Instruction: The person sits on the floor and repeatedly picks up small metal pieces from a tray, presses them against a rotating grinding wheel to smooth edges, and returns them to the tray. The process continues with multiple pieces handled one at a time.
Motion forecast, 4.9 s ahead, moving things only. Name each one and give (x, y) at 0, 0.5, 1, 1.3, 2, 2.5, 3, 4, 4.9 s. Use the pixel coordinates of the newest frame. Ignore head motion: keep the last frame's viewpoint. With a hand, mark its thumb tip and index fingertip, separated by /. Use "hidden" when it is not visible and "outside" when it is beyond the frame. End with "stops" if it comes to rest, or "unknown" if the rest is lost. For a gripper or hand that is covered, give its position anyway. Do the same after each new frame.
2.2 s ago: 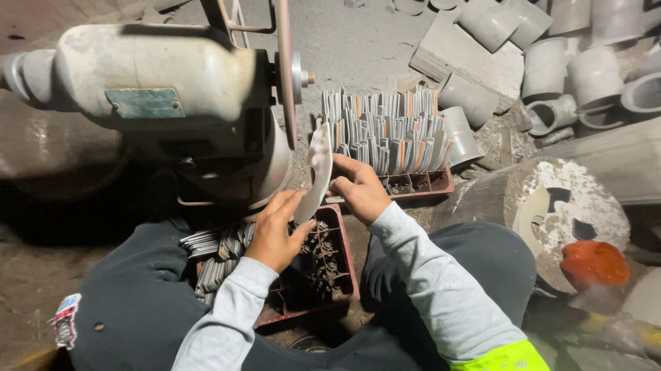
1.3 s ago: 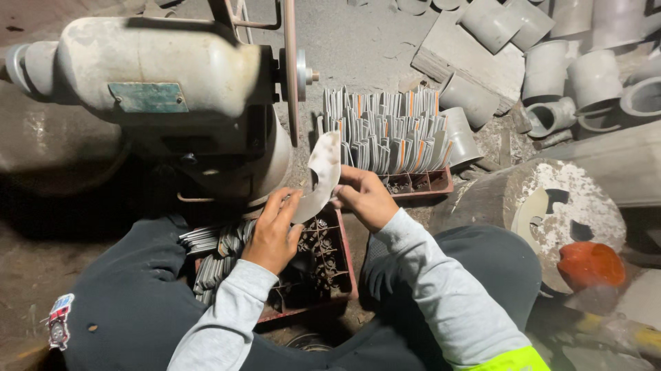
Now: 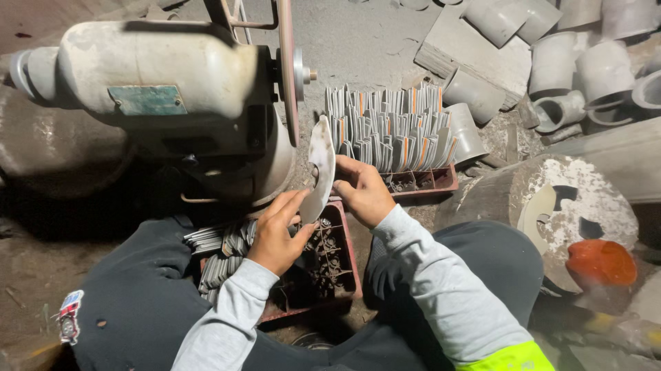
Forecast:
white curved flat piece: (323, 171) (302, 135) (304, 177) (310, 194) (304, 156) (304, 178) (308, 164) (304, 178) (317, 199)
left hand: (312, 225)/(308, 192) (308, 169)/(304, 158) (316, 233)/(311, 207) (352, 244)/(333, 225) (310, 177)/(314, 162) (318, 211)/(311, 179) (318, 201)/(318, 172) (312, 223)/(286, 179) (304, 224)/(306, 175)
right hand: (331, 183)/(316, 162) (316, 138)/(306, 106) (317, 202)/(303, 161) (340, 217)/(326, 186) (320, 149)/(304, 115) (323, 175)/(307, 147) (321, 164)/(310, 133) (342, 186)/(323, 166) (337, 201)/(330, 193)

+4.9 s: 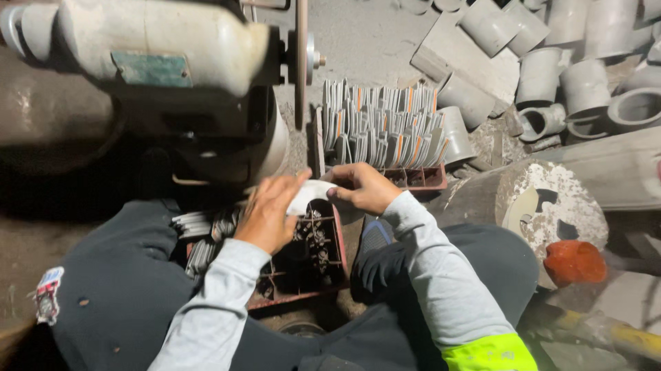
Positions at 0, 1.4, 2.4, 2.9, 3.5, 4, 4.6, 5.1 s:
white curved flat piece: (311, 191) (333, 224) stops
dark gray curved flat piece: hidden (315, 213) (311, 172) (308, 146) (305, 164) (306, 148) (302, 160) (323, 181)
left hand: (296, 215)/(303, 166) (303, 220)/(313, 218) (311, 215)/(299, 187) (311, 175)/(311, 162) (311, 209)/(304, 182) (314, 182)/(316, 168) (310, 202)/(311, 187) (323, 226)/(306, 179)
right hand: (330, 194)/(323, 186) (355, 190)/(346, 177) (337, 173)/(318, 151) (325, 142)/(314, 106) (326, 170)/(310, 136) (322, 153)/(309, 113) (323, 171)/(305, 127) (348, 180)/(344, 157)

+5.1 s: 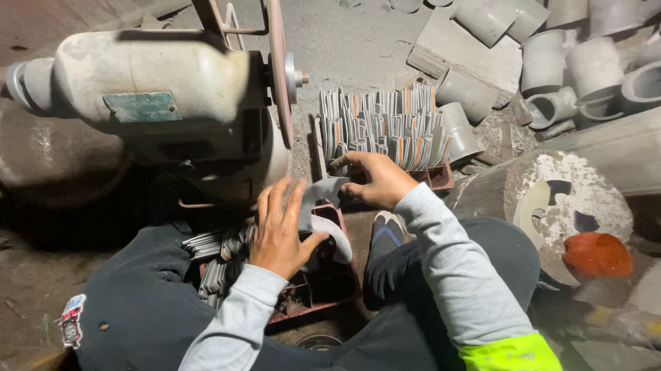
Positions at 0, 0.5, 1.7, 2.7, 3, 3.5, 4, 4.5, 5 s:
dark gray curved flat piece: (319, 191) (303, 157) (303, 161) (302, 170) (297, 164) (323, 177) (299, 146) (319, 188) (299, 146)
left hand: (322, 235)/(300, 190) (313, 189)/(313, 166) (309, 185)/(305, 161) (312, 211)/(313, 179) (305, 211)/(301, 179) (316, 228)/(299, 185) (299, 188)/(296, 165) (294, 229)/(293, 198) (300, 176)/(300, 175)
right hand: (344, 188)/(339, 165) (319, 155)/(305, 125) (319, 157)/(302, 125) (321, 171)/(306, 147) (316, 168)/(298, 141) (331, 166)/(335, 163) (317, 145)/(302, 114) (340, 188)/(318, 176) (314, 145)/(300, 114)

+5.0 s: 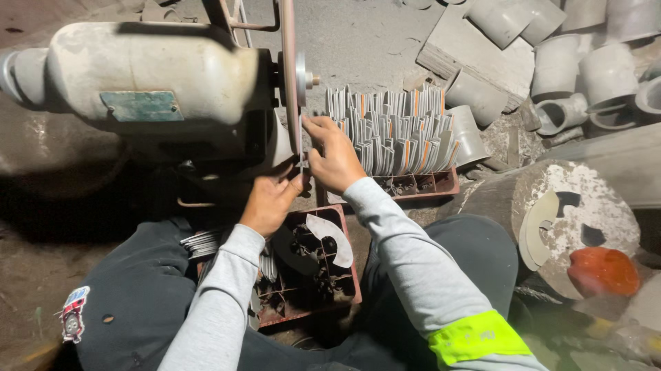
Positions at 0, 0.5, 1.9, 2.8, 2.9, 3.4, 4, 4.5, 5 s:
dark gray curved flat piece: (302, 149) (305, 185) (312, 205) (300, 168) (298, 174) (303, 173) (311, 198) (339, 228) (342, 234)
left hand: (302, 180)/(302, 178) (308, 234)/(302, 204) (335, 246)/(319, 230) (305, 195)/(300, 172) (309, 210)/(305, 179) (310, 212)/(304, 180) (292, 234)/(292, 188) (296, 229)/(279, 184) (298, 229)/(284, 193)
right hand: (317, 149)/(304, 117) (328, 200)/(306, 179) (336, 210)/(327, 189) (316, 158)/(300, 126) (320, 171)/(301, 140) (320, 174)/(305, 148) (341, 170)/(330, 173) (354, 229)/(357, 227) (314, 258)/(314, 239)

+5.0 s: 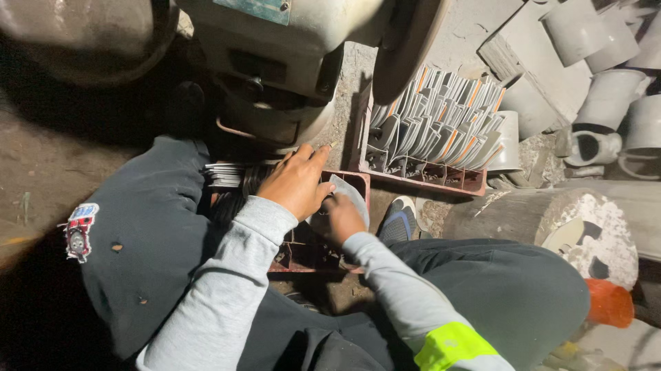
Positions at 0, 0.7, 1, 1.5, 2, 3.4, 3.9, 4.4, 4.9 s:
light gray curved flat piece: hidden (355, 191) (387, 162) (365, 118) (373, 156) (367, 114) (362, 122) (371, 137) (367, 103)
left hand: (332, 188)/(326, 147) (345, 198)/(347, 177) (366, 201)/(372, 197) (365, 148)/(361, 136) (346, 190)/(340, 150) (361, 154)/(361, 148) (361, 168)/(364, 162) (360, 184)/(358, 156) (370, 138)/(371, 134)
right hand: (322, 223)/(325, 204) (396, 200)/(387, 177) (411, 154)/(419, 124) (383, 114)/(380, 77) (392, 156)/(382, 136) (384, 118)/(382, 75) (376, 131)/(369, 90) (389, 155)/(379, 116) (378, 112)/(376, 73)

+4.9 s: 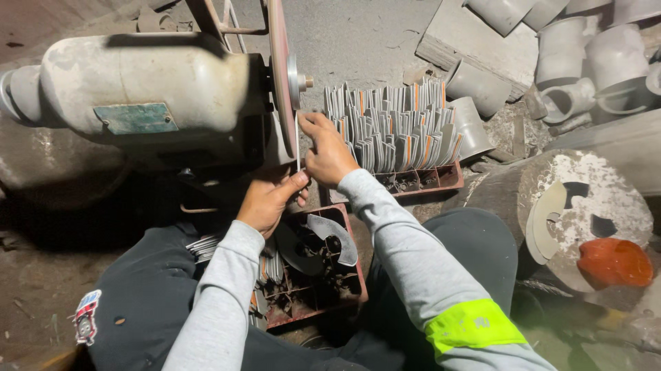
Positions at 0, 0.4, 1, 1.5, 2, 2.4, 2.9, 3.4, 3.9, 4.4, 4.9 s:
light gray curved flat piece: (297, 146) (303, 193) (305, 166) (316, 190) (313, 193) (315, 172) (296, 157) (302, 192) (300, 162) (301, 184) (305, 175)
left hand: (305, 177)/(308, 172) (310, 239)/(296, 211) (310, 212)/(309, 185) (318, 237)/(307, 210) (314, 239)/(291, 190) (326, 222)/(303, 181) (300, 176)/(307, 172) (317, 241)/(285, 195) (305, 183)/(309, 168) (314, 234)/(309, 198) (316, 227)/(304, 186)
right hand: (315, 149)/(300, 116) (325, 205)/(304, 172) (322, 182)/(307, 145) (329, 222)/(313, 178) (347, 205)/(332, 175) (332, 156)/(323, 146) (315, 151)/(297, 117) (337, 195)/(316, 176) (315, 150)/(300, 121) (322, 192)/(301, 162) (327, 181)/(310, 164)

